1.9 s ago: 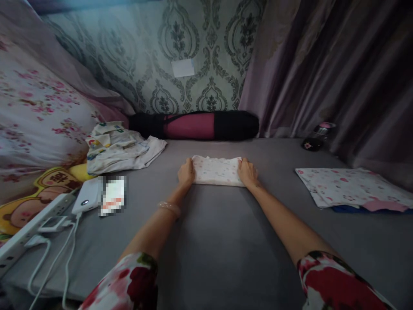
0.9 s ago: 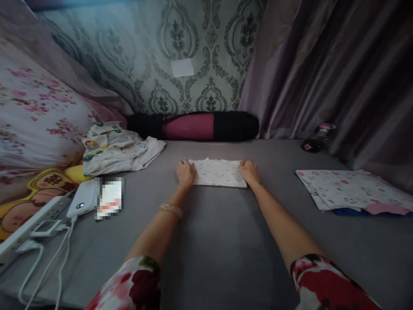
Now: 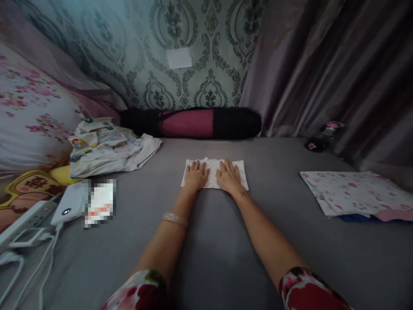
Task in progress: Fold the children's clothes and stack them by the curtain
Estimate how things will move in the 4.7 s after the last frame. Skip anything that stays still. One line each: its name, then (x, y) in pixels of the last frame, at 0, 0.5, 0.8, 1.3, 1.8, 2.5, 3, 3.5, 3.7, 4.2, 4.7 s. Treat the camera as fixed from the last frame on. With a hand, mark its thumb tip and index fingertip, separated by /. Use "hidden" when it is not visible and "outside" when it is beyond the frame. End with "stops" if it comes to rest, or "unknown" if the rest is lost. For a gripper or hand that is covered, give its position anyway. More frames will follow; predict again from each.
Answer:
left hand: (208, 170)/(205, 163) (202, 169)/(197, 163) (197, 168)/(191, 162) (197, 168)/(191, 162) (207, 171)/(202, 164) (213, 174)/(212, 166) (197, 166)/(198, 160) (181, 167)/(183, 163) (180, 167)/(182, 163) (177, 166)/(180, 163) (175, 166)/(178, 164)
right hand: (219, 171)/(222, 162) (224, 169)/(230, 161) (229, 168)/(237, 161) (229, 168)/(236, 162) (220, 170)/(224, 163) (217, 172)/(218, 163) (216, 172)/(217, 164) (203, 170)/(207, 161) (203, 170)/(208, 161) (195, 167)/(200, 160) (190, 168)/(194, 160)

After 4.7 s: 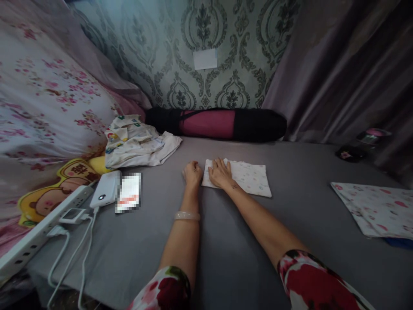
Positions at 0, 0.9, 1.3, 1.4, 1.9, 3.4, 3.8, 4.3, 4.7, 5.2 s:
left hand: (196, 165)/(197, 163) (192, 163)/(194, 161) (196, 162)/(199, 160) (202, 163)/(205, 159) (213, 169)/(218, 166) (227, 174)/(226, 168) (228, 174)/(227, 166) (228, 170)/(222, 167) (215, 164)/(218, 164) (215, 166)/(216, 164)
right hand: (210, 168)/(214, 160) (201, 171)/(204, 164) (204, 170)/(206, 162) (210, 169)/(212, 161) (218, 170)/(219, 163) (244, 173)/(249, 165) (249, 171)/(254, 164) (252, 171)/(256, 167) (262, 169)/(257, 167) (262, 170)/(258, 165)

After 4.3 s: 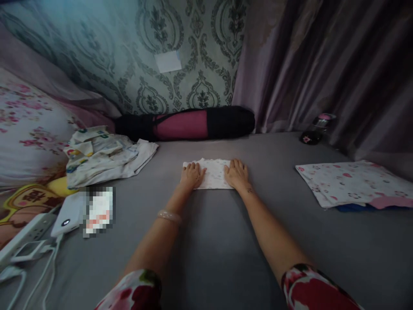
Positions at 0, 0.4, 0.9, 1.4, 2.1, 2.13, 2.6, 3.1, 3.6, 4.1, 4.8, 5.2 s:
small white patterned children's garment: (214, 174) (214, 174) (214, 175) (213, 173) (219, 157) (219, 155) (220, 167) (219, 177) (219, 183) (214, 181) stops
left hand: (204, 169)/(199, 167) (192, 165)/(196, 165) (192, 167)/(194, 165) (190, 164)/(193, 161) (189, 147)/(190, 146) (189, 145)/(190, 143) (187, 161)/(192, 160) (184, 183)/(192, 180) (190, 179)/(198, 173) (213, 174)/(213, 167) (204, 171)/(200, 166) (196, 175)/(193, 168)
right hand: (226, 166)/(231, 162) (236, 163)/(232, 162) (236, 164)/(233, 160) (235, 162)/(231, 159) (247, 145)/(244, 142) (248, 144)/(245, 140) (246, 162)/(241, 161) (248, 180)/(241, 180) (236, 171)/(234, 173) (215, 176)/(213, 167) (225, 171)/(231, 164) (227, 170)/(234, 165)

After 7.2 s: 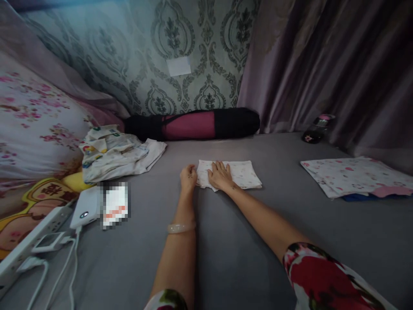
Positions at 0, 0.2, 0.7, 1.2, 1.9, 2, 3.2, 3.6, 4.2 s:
left hand: (192, 170)/(195, 166) (191, 169)/(193, 166) (188, 168)/(191, 165) (185, 168)/(187, 164) (205, 172)/(206, 165) (205, 172)/(207, 166) (218, 175)/(217, 169) (228, 184)/(222, 171) (224, 178)/(218, 166)
right hand: (209, 171)/(213, 163) (209, 170)/(213, 163) (199, 170)/(203, 163) (193, 168)/(196, 163) (209, 172)/(210, 163) (209, 171)/(209, 163) (223, 171)/(223, 164) (229, 172)/(230, 164) (238, 168)/(241, 161)

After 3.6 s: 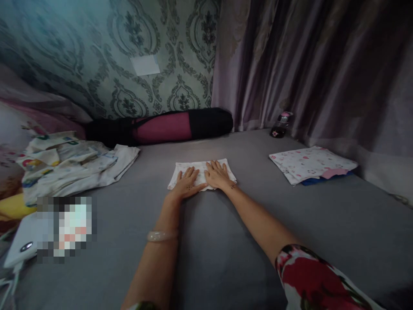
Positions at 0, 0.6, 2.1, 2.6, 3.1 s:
small white patterned children's garment: (203, 175) (203, 175) (204, 175) (203, 176) (235, 168)
right hand: (206, 171)/(207, 163) (215, 167)/(217, 159) (227, 169)/(229, 171) (227, 170)/(226, 168) (252, 158)/(251, 157)

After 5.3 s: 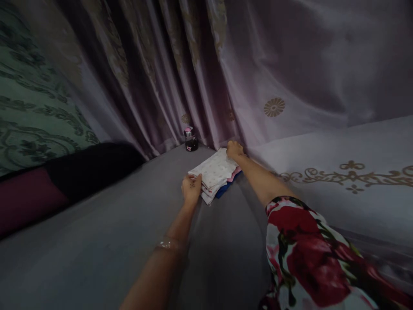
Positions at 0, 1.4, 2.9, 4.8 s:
left hand: (201, 174)/(196, 177) (220, 189)/(220, 179) (206, 183)/(206, 173) (88, 271)/(89, 259)
right hand: (228, 149)/(227, 147) (216, 152)/(218, 154) (210, 164)/(210, 159) (131, 221)/(141, 204)

